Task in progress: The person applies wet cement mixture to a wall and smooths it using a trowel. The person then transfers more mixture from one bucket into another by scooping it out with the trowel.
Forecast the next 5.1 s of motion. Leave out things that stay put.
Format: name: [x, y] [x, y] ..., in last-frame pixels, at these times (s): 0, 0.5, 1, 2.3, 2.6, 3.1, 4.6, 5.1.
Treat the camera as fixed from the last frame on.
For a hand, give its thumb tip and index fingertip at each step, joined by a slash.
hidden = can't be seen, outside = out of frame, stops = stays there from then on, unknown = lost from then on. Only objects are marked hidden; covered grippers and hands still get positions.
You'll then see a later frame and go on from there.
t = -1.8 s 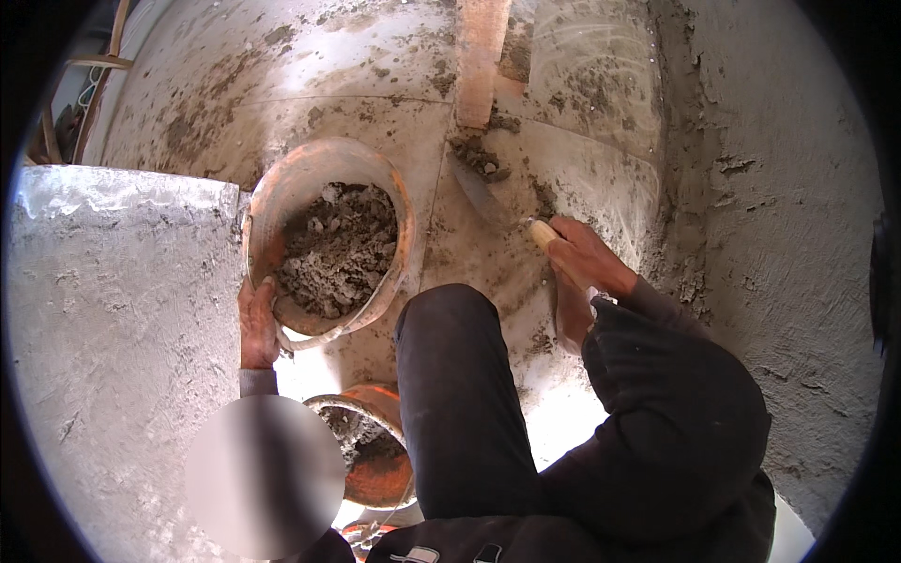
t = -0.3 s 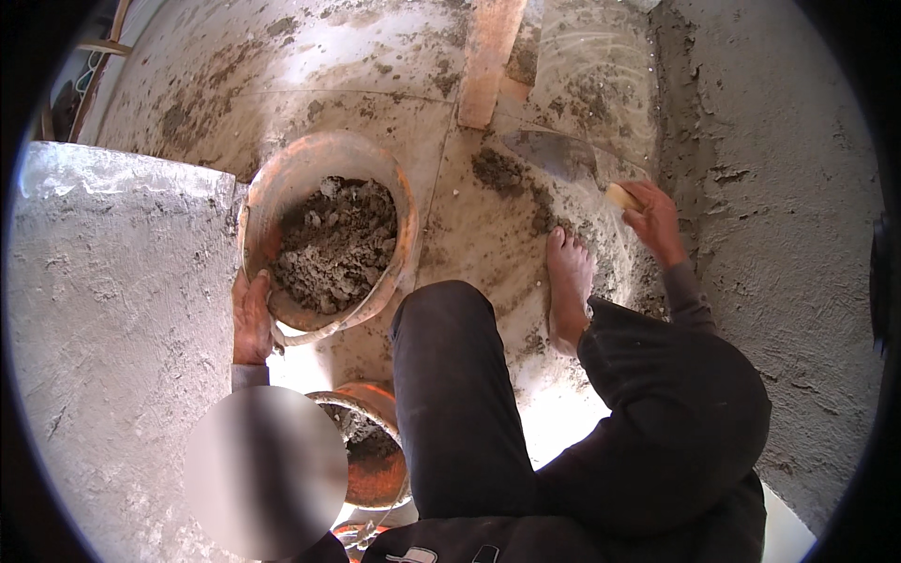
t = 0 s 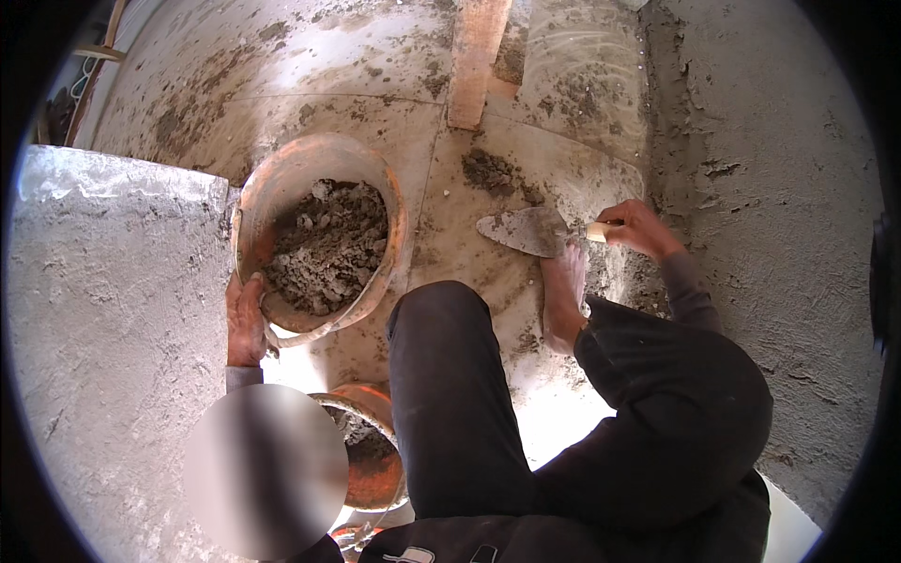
metal trowel with wooden handle: [542, 231] [531, 215] [537, 134] [546, 204] [557, 212] [526, 170] [324, 162] [369, 196]
right hand: [613, 239]/[600, 227] [608, 218]/[597, 206] [602, 174]/[597, 151] [612, 177]/[588, 173] [620, 193]/[595, 187] [617, 161]/[588, 148] [439, 129]/[407, 116] [485, 159]/[450, 147]

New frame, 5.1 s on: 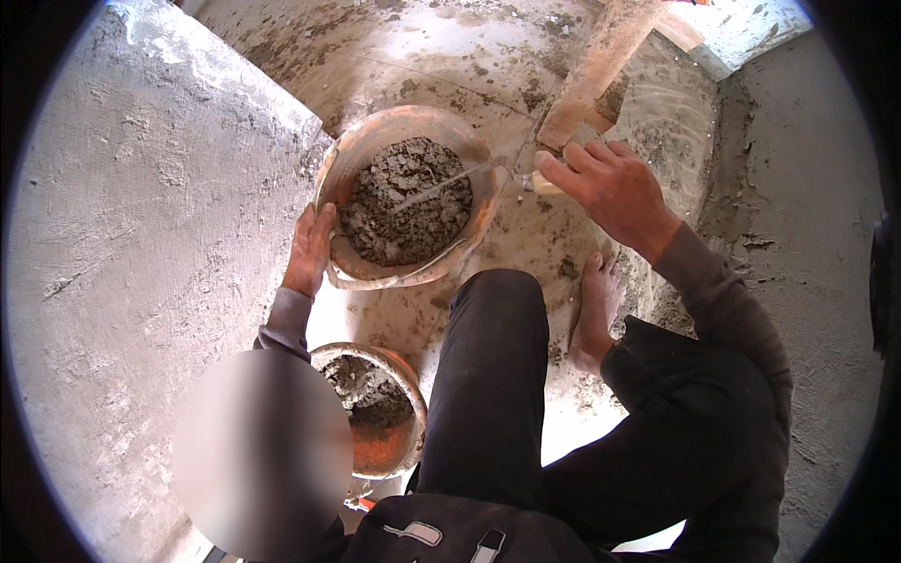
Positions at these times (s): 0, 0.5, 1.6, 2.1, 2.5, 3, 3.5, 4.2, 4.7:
metal trowel with wooden handle: [467, 175] [481, 189] [579, 158] [555, 166] [554, 183] [524, 165] [548, 183] [535, 169] [566, 160]
orange bucket with wrapped wire handle: [369, 410] [369, 410] [369, 410] [369, 410] [369, 410] [362, 404] [335, 385] [319, 365] [274, 398]
left hand: [330, 204]/[335, 198] [328, 206]/[333, 195] [336, 219]/[332, 213] [283, 364]/[272, 357] [289, 441]/[293, 430] [326, 439]/[318, 423] [289, 432]/[277, 418] [299, 417]/[280, 406] [218, 456]/[199, 428]
right hand: [575, 175]/[551, 155] [581, 197]/[572, 183] [655, 194]/[641, 166] [615, 220]/[604, 188] [606, 240]/[596, 209] [592, 239]/[582, 209] [594, 249]/[587, 218] [586, 257]/[577, 227] [596, 256]/[590, 228]

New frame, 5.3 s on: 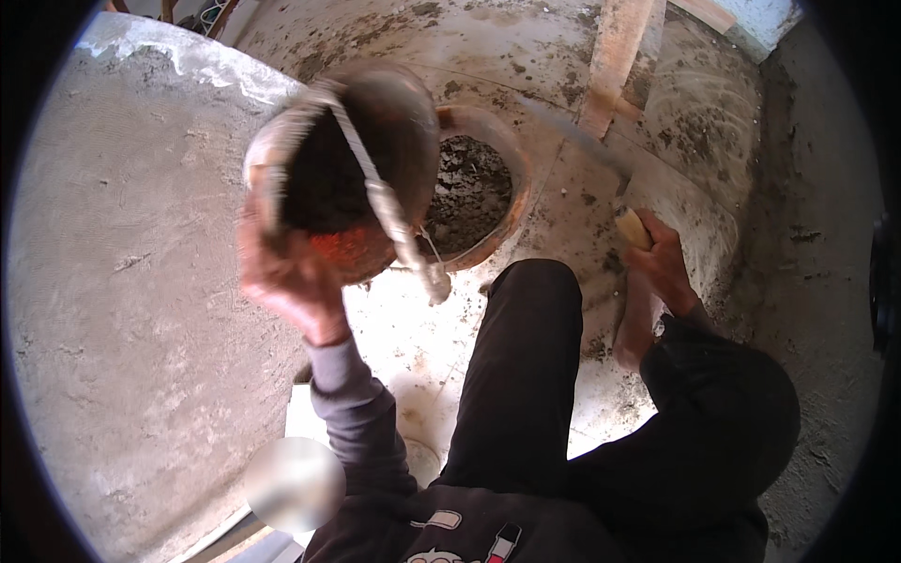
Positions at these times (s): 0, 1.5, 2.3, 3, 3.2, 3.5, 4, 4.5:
metal trowel with wooden handle: [591, 149] [509, 156] [511, 161] [525, 196] [526, 198] [518, 181] [519, 176] [512, 172]
orange bucket with wrapped wire handle: [345, 172] [407, 156] [412, 165] [425, 151] [439, 144] [416, 157] [417, 151] [408, 151]
left hand: [282, 225]/[259, 191] [422, 208]/[418, 145] [403, 231]/[327, 203] [339, 217]/[303, 184] [364, 212]/[314, 172] [366, 230]/[322, 195] [331, 265]/[344, 250] [317, 236]/[347, 207]
right hand: [628, 252]/[627, 219] [569, 188]/[536, 165] [566, 213]/[537, 170] [565, 227]/[537, 187] [561, 231]/[540, 193] [562, 226]/[532, 180] [562, 233]/[542, 190] [558, 232]/[537, 189]

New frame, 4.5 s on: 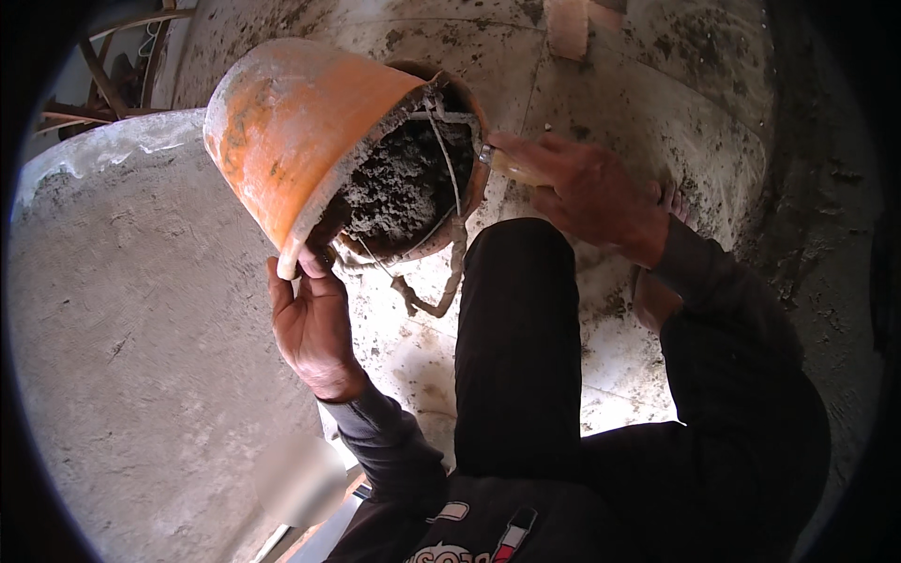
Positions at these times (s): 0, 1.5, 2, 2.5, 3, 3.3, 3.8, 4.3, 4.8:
metal trowel with wooden handle: [465, 124] [494, 179] [484, 181] [486, 152] [472, 149] [448, 152] [493, 166] [454, 111] [438, 76]
orange bucket with wrapped wire handle: [317, 148] [306, 199] [298, 206] [287, 202] [264, 190] [251, 196] [304, 214] [262, 156] [284, 118]
left hand: [265, 263]/[287, 221] [306, 303]/[297, 288] [296, 322]/[293, 290] [331, 306]/[296, 288] [325, 294]/[287, 282] [271, 327]/[286, 280] [290, 341]/[301, 300] [218, 307]/[241, 251] [184, 230]/[207, 169]
right hand: [541, 186]/[501, 140] [536, 190]/[492, 154] [529, 193]/[492, 166] [508, 186]/[472, 157] [496, 182]/[442, 144] [497, 181]/[442, 149] [514, 195]/[474, 174] [519, 180]/[476, 133] [529, 162]/[488, 108]

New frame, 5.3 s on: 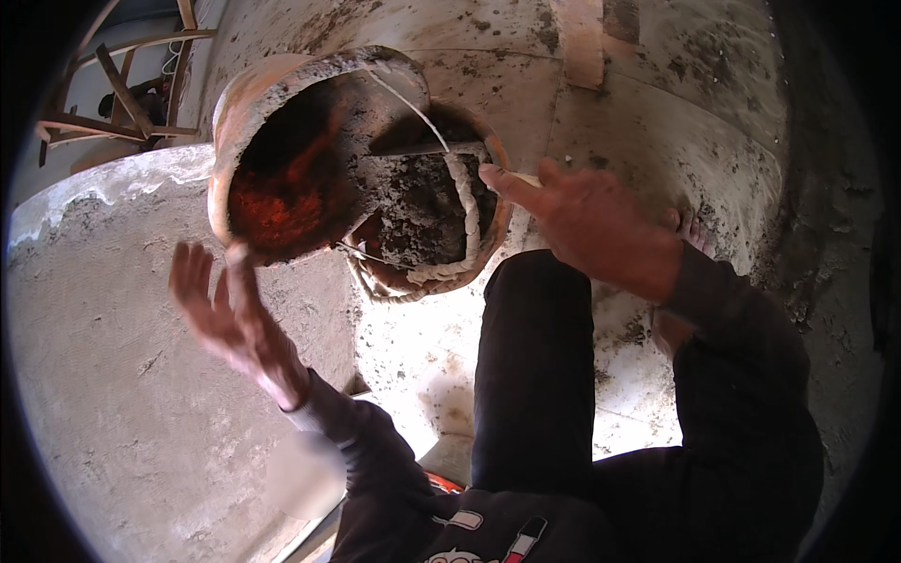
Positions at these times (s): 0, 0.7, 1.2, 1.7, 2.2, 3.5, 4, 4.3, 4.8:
metal trowel with wooden handle: [443, 149] [386, 78] [640, 26] [312, 37] [410, 149] [408, 180] [393, 134] [402, 166] [364, 220]
orange bucket with wrapped wire handle: [310, 158] [267, 158] [262, 160] [306, 163] [331, 222] [348, 209] stops
left hand: [233, 249]/[197, 237] [176, 210]/[163, 182] [185, 225]/[168, 194] [237, 230]/[205, 173] [235, 237]/[209, 183] [274, 235]/[256, 195] [274, 237]/[258, 203] [273, 245]/[259, 215] [267, 252]/[257, 217]
right hand: [545, 218]/[502, 172] [530, 156]/[489, 103] [707, 187]/[684, 117] [541, 67]/[418, 31] [504, 180]/[490, 172] [478, 218]/[449, 185] [478, 192]/[445, 158] [486, 209]/[440, 176] [461, 255]/[457, 242]

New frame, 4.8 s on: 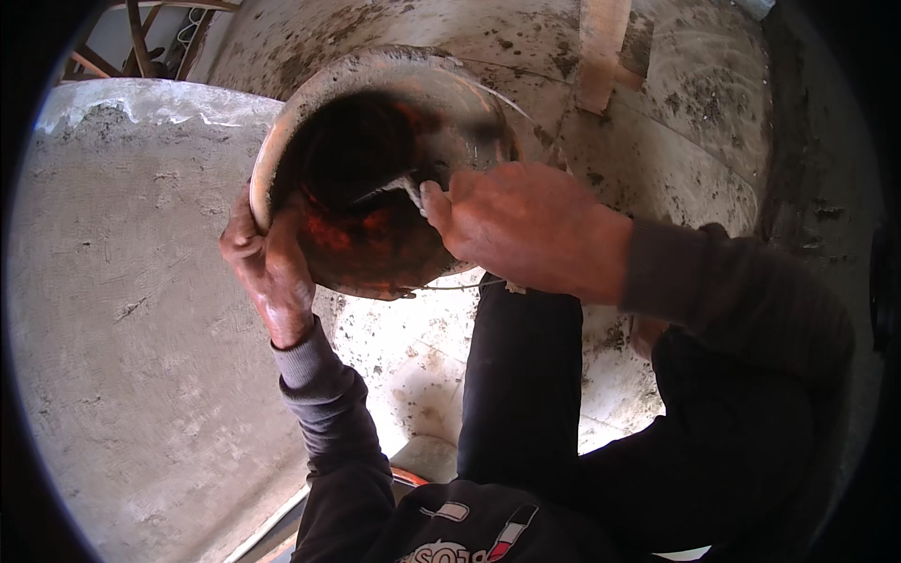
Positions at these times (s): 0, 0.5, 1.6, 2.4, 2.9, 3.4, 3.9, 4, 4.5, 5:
metal trowel with wooden handle: [394, 186] [423, 186] [417, 145] [409, 148] [436, 170] [398, 125] [413, 138] [439, 170] [436, 160] [410, 119]
left hand: [288, 202]/[284, 167] [294, 205]/[287, 168] [300, 199]/[292, 161] [307, 197]/[295, 159] [305, 199]/[293, 164] [308, 204]/[297, 166] stops
right hand: [482, 230]/[478, 219] [497, 214]/[497, 213] [510, 191]/[496, 172] [499, 190]/[501, 185] [509, 201]/[514, 198] [476, 197]/[472, 172] [498, 194]/[463, 157] [510, 211]/[478, 177] [509, 201]/[482, 166] [497, 167]/[482, 150]

